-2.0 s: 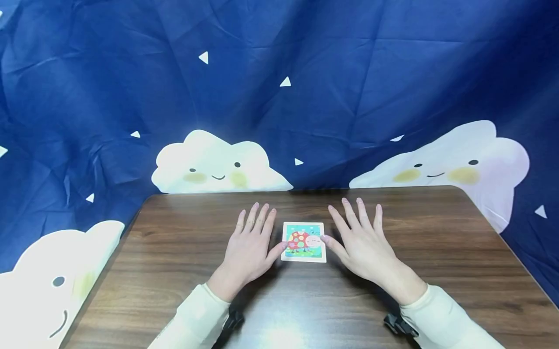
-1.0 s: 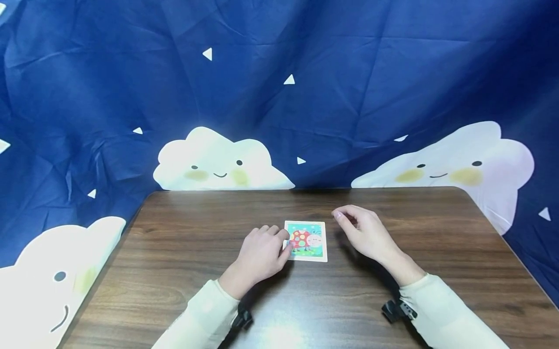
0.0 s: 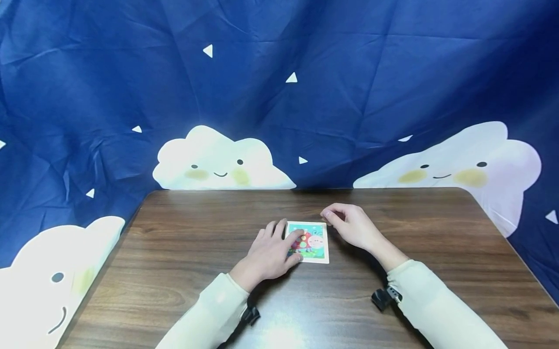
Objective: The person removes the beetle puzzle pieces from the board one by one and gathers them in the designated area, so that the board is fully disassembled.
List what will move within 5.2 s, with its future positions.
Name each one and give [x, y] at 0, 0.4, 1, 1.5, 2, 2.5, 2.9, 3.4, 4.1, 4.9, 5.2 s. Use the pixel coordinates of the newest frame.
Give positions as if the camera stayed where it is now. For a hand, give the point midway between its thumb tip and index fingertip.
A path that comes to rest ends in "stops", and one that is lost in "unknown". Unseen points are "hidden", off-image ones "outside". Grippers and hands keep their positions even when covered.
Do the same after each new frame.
right hand: [330, 213] [325, 213] [312, 216] [304, 222] stops

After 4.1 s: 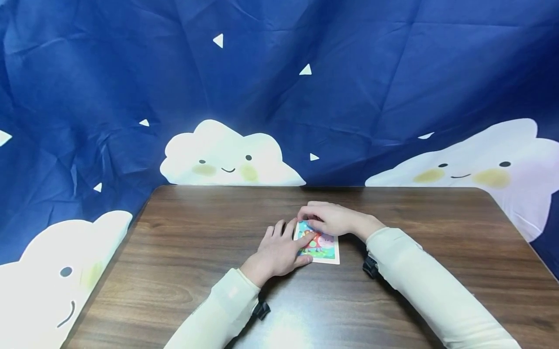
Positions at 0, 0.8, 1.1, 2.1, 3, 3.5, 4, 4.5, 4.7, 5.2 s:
turquoise corner puzzle piece with red and yellow patch: [304, 226] [307, 224] [307, 225] [318, 218] [333, 217] [346, 216] stops
right hand: [310, 223] [313, 222] [313, 223] [325, 212] [340, 211] [350, 210] [352, 210] [350, 207] [349, 206] [352, 212]

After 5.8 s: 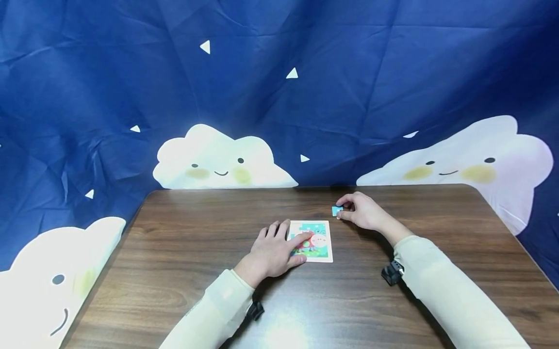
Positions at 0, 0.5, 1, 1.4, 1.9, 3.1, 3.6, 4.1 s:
right hand: [343, 210] [340, 210] [327, 215] [317, 219] [311, 222] [308, 226] [311, 225] [314, 229]

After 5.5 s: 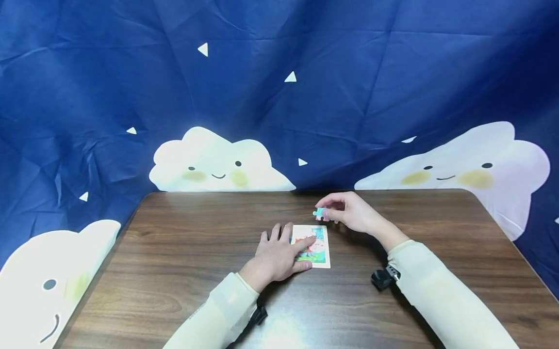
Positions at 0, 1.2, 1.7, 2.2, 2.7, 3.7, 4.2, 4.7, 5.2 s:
turquoise edge puzzle piece with side tabs: [321, 213] [352, 214] stops
right hand: [326, 211] [357, 211] [358, 212] [357, 211] [357, 216] [355, 215] [356, 216] [357, 213] [348, 214]

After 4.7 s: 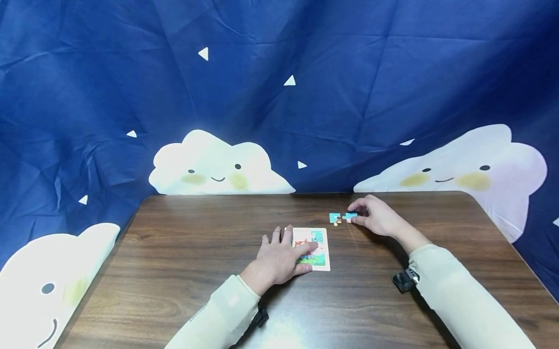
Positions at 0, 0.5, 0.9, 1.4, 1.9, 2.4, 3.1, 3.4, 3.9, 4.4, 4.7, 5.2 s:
turquoise corner puzzle piece with pink tab: [317, 236] [317, 236] [317, 236] [317, 236] [317, 238] [316, 239] [318, 237] [319, 236] [318, 234] [317, 233] [323, 228] [333, 221]
right hand: [356, 215] [347, 216] [340, 221] [328, 232] [323, 235] [320, 238] [320, 239] [320, 239] [320, 231] [321, 230] [327, 223] [336, 217]

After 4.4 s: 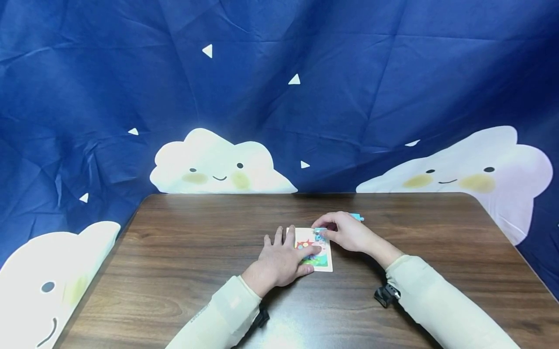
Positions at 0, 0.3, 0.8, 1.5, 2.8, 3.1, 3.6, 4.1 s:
turquoise corner puzzle piece with pink tab: [320, 234] [326, 228] [335, 222] [353, 219] [371, 219] stops
right hand: [324, 230] [329, 224] [338, 217] [358, 215] [375, 215] stops

